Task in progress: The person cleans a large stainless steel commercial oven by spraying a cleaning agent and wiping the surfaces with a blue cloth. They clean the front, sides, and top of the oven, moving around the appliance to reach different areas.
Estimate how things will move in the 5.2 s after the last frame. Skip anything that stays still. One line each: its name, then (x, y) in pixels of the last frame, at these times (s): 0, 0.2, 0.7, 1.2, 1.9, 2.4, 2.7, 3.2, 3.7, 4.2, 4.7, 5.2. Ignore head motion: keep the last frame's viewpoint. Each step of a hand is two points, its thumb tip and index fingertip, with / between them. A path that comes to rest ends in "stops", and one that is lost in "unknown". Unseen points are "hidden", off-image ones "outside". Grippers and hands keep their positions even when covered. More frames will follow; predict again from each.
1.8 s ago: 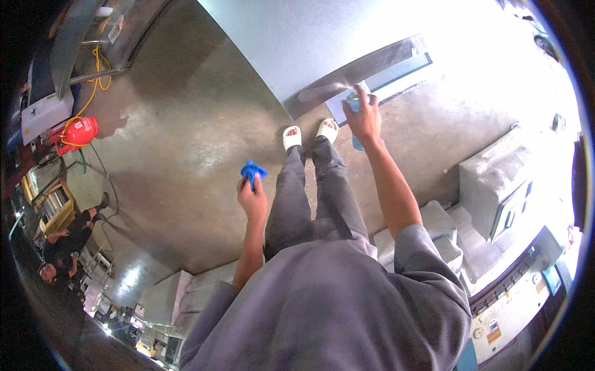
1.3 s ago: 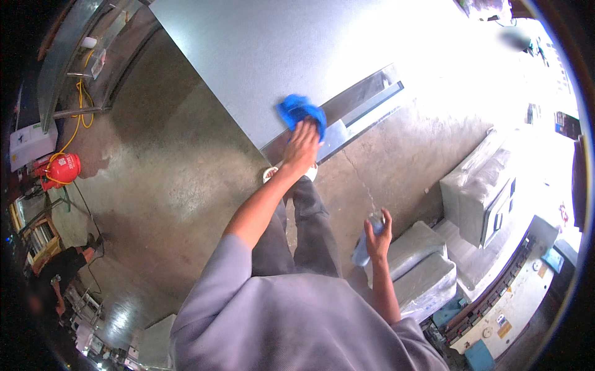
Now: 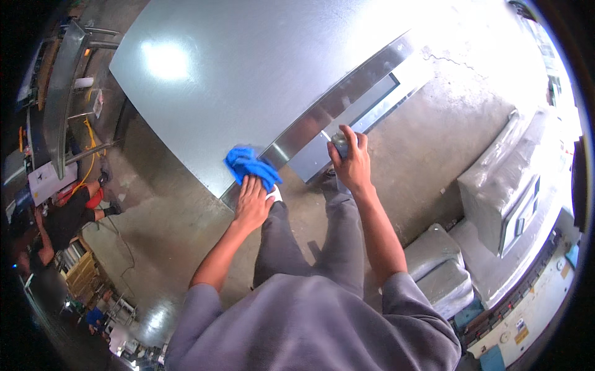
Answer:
blue cleaning cloth: (251, 167) (286, 128) (312, 102) (357, 66) (375, 51) (346, 79) (429, 20) (419, 24) (451, 10) (461, 6) (411, 36) (455, 13)
aerosol spray can: (342, 153) (361, 143) (424, 195) (408, 157) (436, 92) (459, 148) (471, 89) (474, 39) (491, 109) (471, 89) (446, 132) (465, 121)
left hand: (273, 198)/(264, 180) (308, 162)/(297, 142) (324, 140)/(317, 115) (370, 103)/(362, 80) (394, 87)/(379, 68) (369, 116)/(356, 93) (446, 48)/(433, 34) (440, 53)/(426, 35) (456, 36)/(451, 17) (459, 25)/(459, 10) (413, 68)/(410, 42) (455, 27)/(461, 16)
right hand: (332, 146)/(344, 127) (351, 130)/(363, 111) (422, 179)/(433, 166) (399, 142)/(413, 125) (428, 81)/(435, 68) (451, 133)/(456, 124) (463, 82)/(466, 69) (466, 28)/(469, 22) (486, 97)/(488, 94) (468, 79)/(472, 76) (445, 118)/(451, 115) (464, 112)/(470, 110)

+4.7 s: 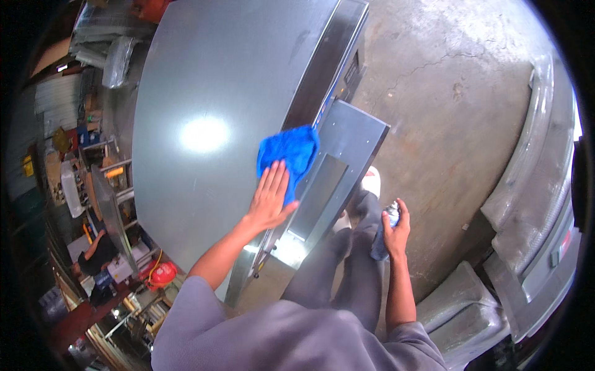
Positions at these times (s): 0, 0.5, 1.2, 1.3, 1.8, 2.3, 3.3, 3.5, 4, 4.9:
blue cleaning cloth: (288, 156) (332, 56) (339, 28) (351, 13) (320, 85) (296, 127) (262, 224) (250, 246) (233, 291) (233, 292)
aerosol spray can: (386, 232) (410, 213) (405, 207) (407, 201) (389, 208) (395, 222) (329, 296) (340, 292) (303, 301) (306, 295)
left hand: (297, 203)/(285, 170) (346, 80)/(344, 50) (348, 47)/(349, 18) (354, 31)/(357, 4) (325, 97)/(322, 66) (306, 151)/(299, 120) (273, 239)/(267, 226) (261, 259)/(256, 248) (247, 299)/(238, 292) (246, 301)/(237, 294)
right hand: (384, 213)/(399, 200) (412, 196)/(427, 183) (405, 194)/(419, 182) (407, 188)/(421, 174) (384, 197)/(400, 185) (394, 210)/(408, 195) (325, 288)/(333, 277) (337, 282)/(345, 272) (298, 294)/(302, 283) (301, 287)/(304, 275)

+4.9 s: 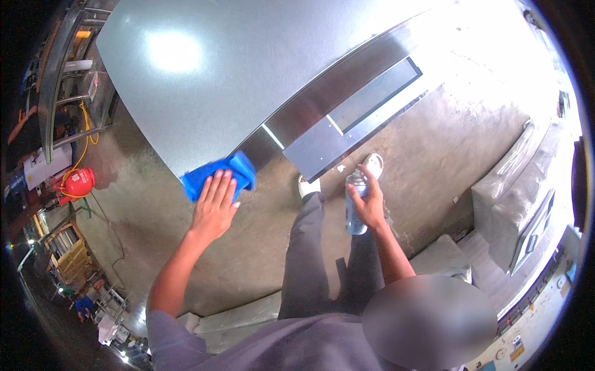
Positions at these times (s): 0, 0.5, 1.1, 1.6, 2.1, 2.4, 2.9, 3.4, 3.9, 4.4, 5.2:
blue cleaning cloth: (219, 177) (386, 39) (358, 54) (436, 22) (476, 3) (477, 4) outside (460, 0) (469, 1) (458, 3) (429, 19)
aerosol spray can: (356, 202) (366, 198) (449, 158) (460, 51) (485, 23) (494, 64) (491, 102) (496, 67) (485, 59) (488, 87) (456, 82)
left hand: (236, 205)/(232, 178) (384, 65)/(403, 43) (352, 68)/(368, 37) (433, 35)/(438, 10) (474, 8)/outside (474, 7)/(480, 7) (458, 5)/(456, 1) (460, 7)/(462, 6) (469, 7)/(469, 2) (462, 9)/(455, 3) (430, 23)/(430, 14)
right hand: (351, 186)/(363, 167) (363, 182)/(377, 167) (450, 143)/(456, 136) (462, 37)/(463, 39) (489, 13)/(488, 16) (497, 55)/(495, 58) (493, 92)/(491, 95) (495, 55)/(492, 54) (485, 47)/(481, 46) (488, 75)/(486, 76) (457, 66)/(456, 65)

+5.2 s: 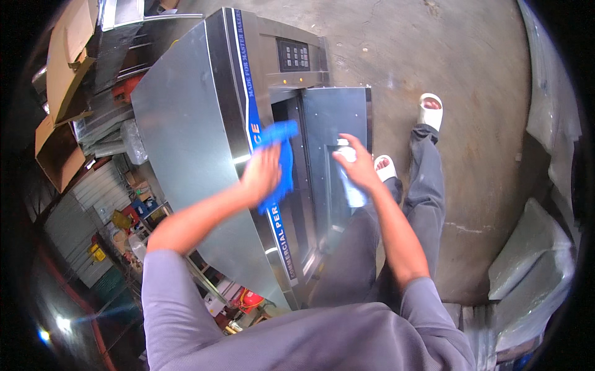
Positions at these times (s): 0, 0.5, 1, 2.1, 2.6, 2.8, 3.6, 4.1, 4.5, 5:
blue cleaning cloth: (275, 162) (282, 213) (287, 257) (297, 267) (285, 199) (298, 251) (296, 280) (301, 294) (298, 306) (296, 281)
aerosol spray can: (350, 174) (365, 194) (314, 205) (341, 224) (357, 243) (376, 246) (328, 271) (354, 273) (326, 283) (379, 284)
left hand: (278, 170)/(272, 149) (275, 220)/(282, 198) (284, 269)/(291, 251) (291, 281)/(297, 267) (290, 204)/(288, 183) (295, 257)/(300, 242) (295, 287)/(296, 273) (299, 296)/(302, 283) (298, 309)/(305, 300) (297, 289)/(298, 276)
right hand: (336, 156)/(342, 135) (355, 176)/(363, 156) (297, 194)/(301, 173) (325, 213)/(328, 192) (348, 232)/(356, 215) (370, 234)/(380, 219) (318, 266)/(320, 251) (348, 264)/(355, 253) (314, 279)/(315, 267) (376, 275)/(383, 264)

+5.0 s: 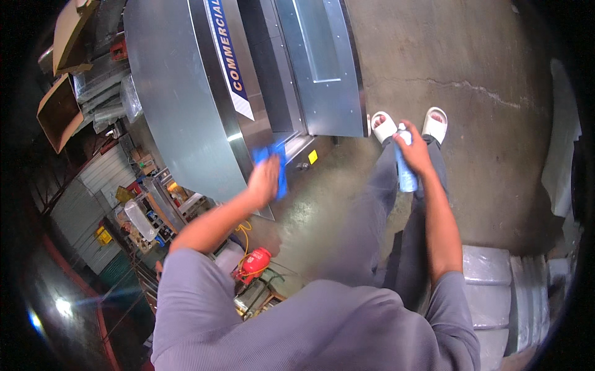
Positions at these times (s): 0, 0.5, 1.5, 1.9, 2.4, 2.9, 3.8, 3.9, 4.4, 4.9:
blue cleaning cloth: (271, 169) (282, 184) (295, 172) (303, 191) (323, 219) (326, 205) (313, 185) (305, 170) (288, 174) (297, 187)
aerosol spray can: (404, 160) (376, 174) (344, 213) (331, 183) (343, 175) (351, 194) (321, 215) (311, 224) (302, 244) (309, 235)
left hand: (272, 184)/(274, 162) (283, 198)/(282, 174) (289, 188)/(295, 173) (293, 206)/(298, 194) (316, 224)/(315, 220) (315, 212)/(312, 207) (326, 219)/(315, 198) (318, 228)/(303, 205) (300, 249)/(291, 226) (302, 251)/(289, 220)
right hand: (395, 135)/(402, 121) (364, 153)/(370, 135) (344, 198)/(353, 185) (324, 171)/(331, 158) (339, 160)/(346, 149) (344, 180)/(352, 161) (320, 187)/(317, 182) (310, 177)/(308, 168) (293, 186)/(292, 173) (301, 197)/(297, 183)

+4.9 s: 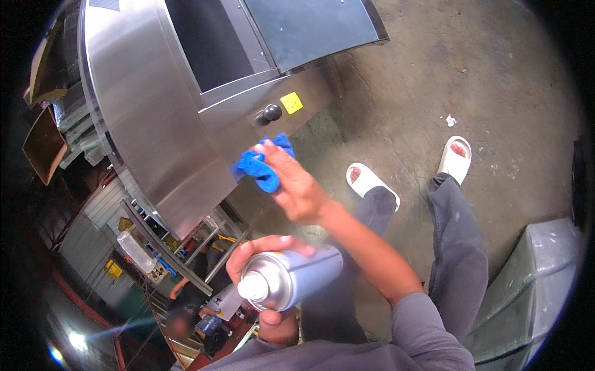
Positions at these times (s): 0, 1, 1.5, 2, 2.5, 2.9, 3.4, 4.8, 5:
blue cleaning cloth: (266, 163) (322, 114) (300, 106) (293, 100) (333, 71) (355, 59) (368, 53) (381, 44) (382, 47)
aerosol spray can: (290, 276) (345, 230) (330, 216) (321, 173) (315, 172) (332, 149) (337, 135) (349, 87) (353, 107)
left hand: (271, 323)/(231, 239) (353, 281)/(304, 219) (361, 259)/(278, 202) (345, 170)/(273, 156) (320, 156)/(268, 160) (332, 129)/(302, 122) (339, 114)/(309, 105) (359, 84)/(334, 74) (352, 89)/(331, 80)
right hand: (277, 184)/(262, 155) (337, 113)/(314, 90) (315, 98)/(284, 88) (308, 103)/(281, 96) (348, 55)/(337, 53) (369, 46)/(362, 48) (382, 41)/(374, 40) (401, 32)/(387, 29) (400, 35)/(386, 30)

